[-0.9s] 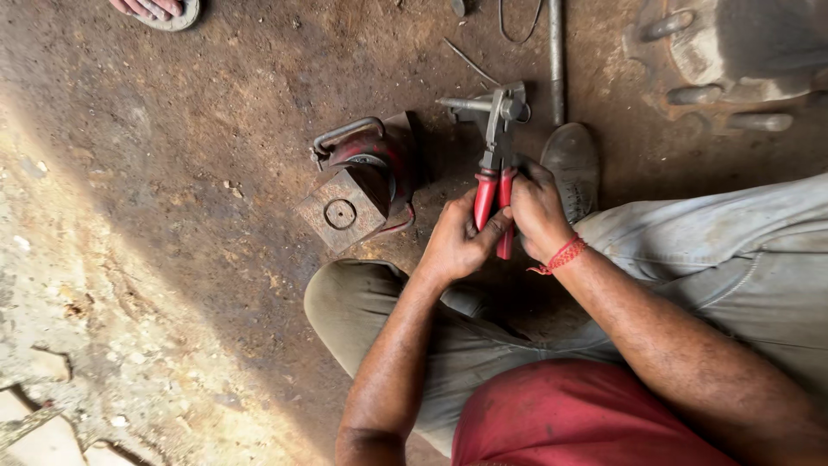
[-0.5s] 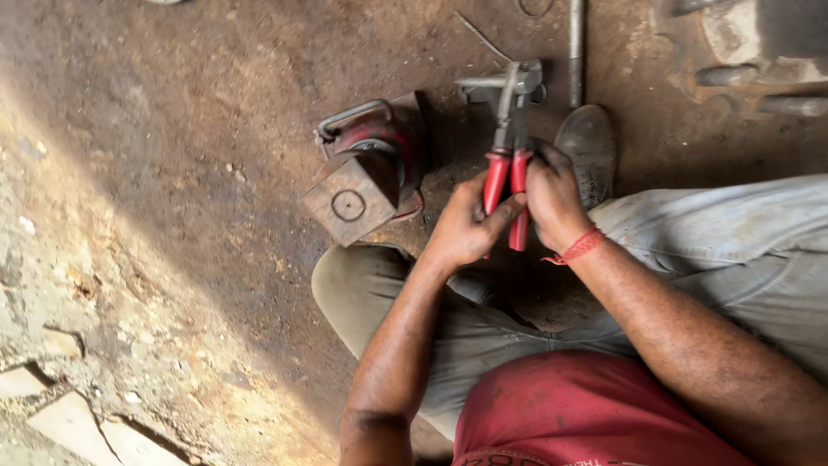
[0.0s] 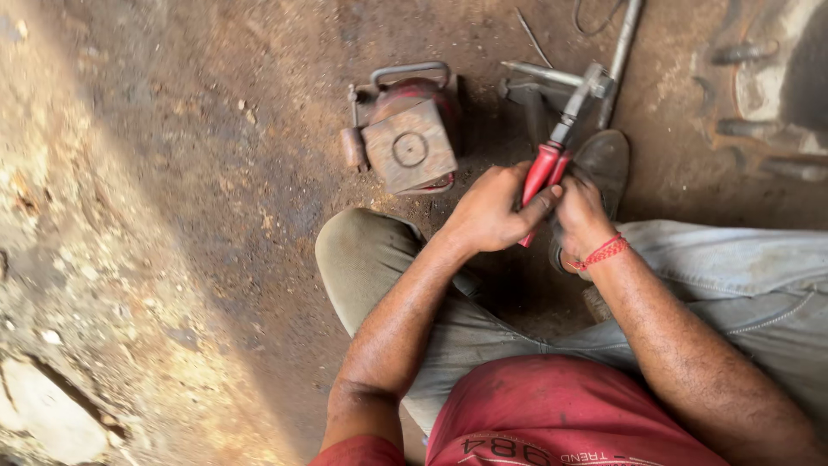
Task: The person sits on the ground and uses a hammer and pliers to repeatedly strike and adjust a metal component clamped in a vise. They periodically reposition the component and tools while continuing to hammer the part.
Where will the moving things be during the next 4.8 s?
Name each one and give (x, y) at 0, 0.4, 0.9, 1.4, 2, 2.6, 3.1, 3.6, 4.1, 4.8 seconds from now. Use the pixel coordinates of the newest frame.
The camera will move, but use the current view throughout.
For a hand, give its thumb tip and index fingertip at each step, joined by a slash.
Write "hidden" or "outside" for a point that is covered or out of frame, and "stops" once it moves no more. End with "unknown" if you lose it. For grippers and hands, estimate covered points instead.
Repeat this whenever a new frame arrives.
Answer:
red-handled pliers: (555, 149) (526, 153) (518, 165) (561, 174) (613, 140) (513, 161) stops
red bottle jack topped with a square block: (408, 132) (408, 132) (408, 132) (408, 132) (408, 132) (408, 132) (424, 117) (389, 153) (377, 187) (395, 198)
pointed steel pin: (554, 75) (541, 64) (553, 54) (585, 65) (614, 65) (596, 40) stops
left hand: (558, 196)/(542, 187) (540, 191)/(525, 184) (563, 184)/(549, 166) (596, 204)/(569, 190) (569, 217)/(565, 201) (358, 48)/(371, 45) (480, 42)/(455, 48) (355, 176)/(358, 160) (380, 233)/(371, 218) (387, 219)/(394, 206)
right hand: (556, 170)/(541, 160) (522, 200)/(521, 200) (554, 138)/(542, 139) (598, 108)/(591, 116) (631, 93)/(657, 97) (481, 152)/(460, 169) (451, 151)/(434, 164) (376, 91)/(391, 84) (331, 151)/(348, 141) (359, 151)/(386, 149)

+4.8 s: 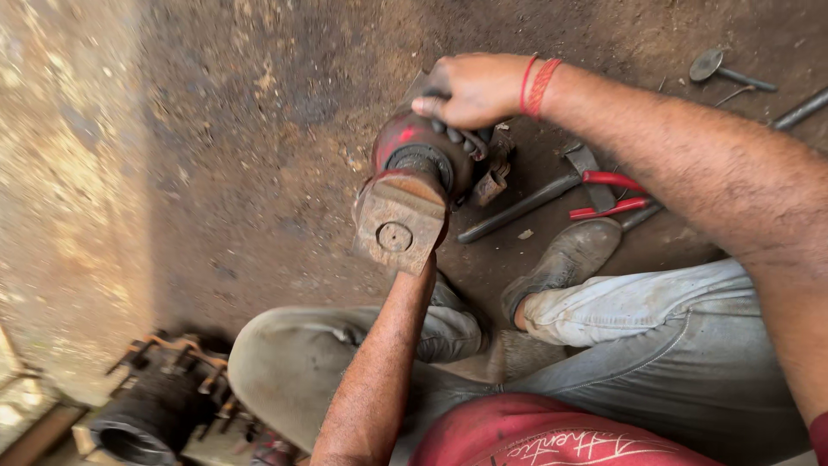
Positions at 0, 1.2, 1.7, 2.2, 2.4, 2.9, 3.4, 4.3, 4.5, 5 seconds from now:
red bottle jack topped with a square block: (418, 175) (373, 164) (373, 164) (373, 164) (373, 164) (373, 164) (373, 164) (413, 138) (419, 120) (386, 165)
thin hooked wire: (660, 152) (660, 152) (660, 152) (660, 152) (660, 152) (657, 133) (655, 111) (603, 201) (606, 192) (612, 171)
left hand: (393, 180)/(408, 169) (264, 216)/(277, 201) (362, 262)/(345, 249) (371, 274)/(350, 255) (366, 270)/(346, 254) (366, 264)/(345, 253) (359, 263)/(339, 250) (382, 125)/(392, 139) (383, 112)/(404, 116) (385, 196)/(405, 188)
right hand: (418, 106)/(444, 122) (561, 118)/(581, 102) (625, 100)/(650, 82) (625, 125)/(597, 102) (627, 106)/(628, 99) (632, 95)/(638, 83) (635, 43)/(647, 27) (438, 27)/(454, 21) (439, 22)/(454, 12) (356, 103)/(384, 90)

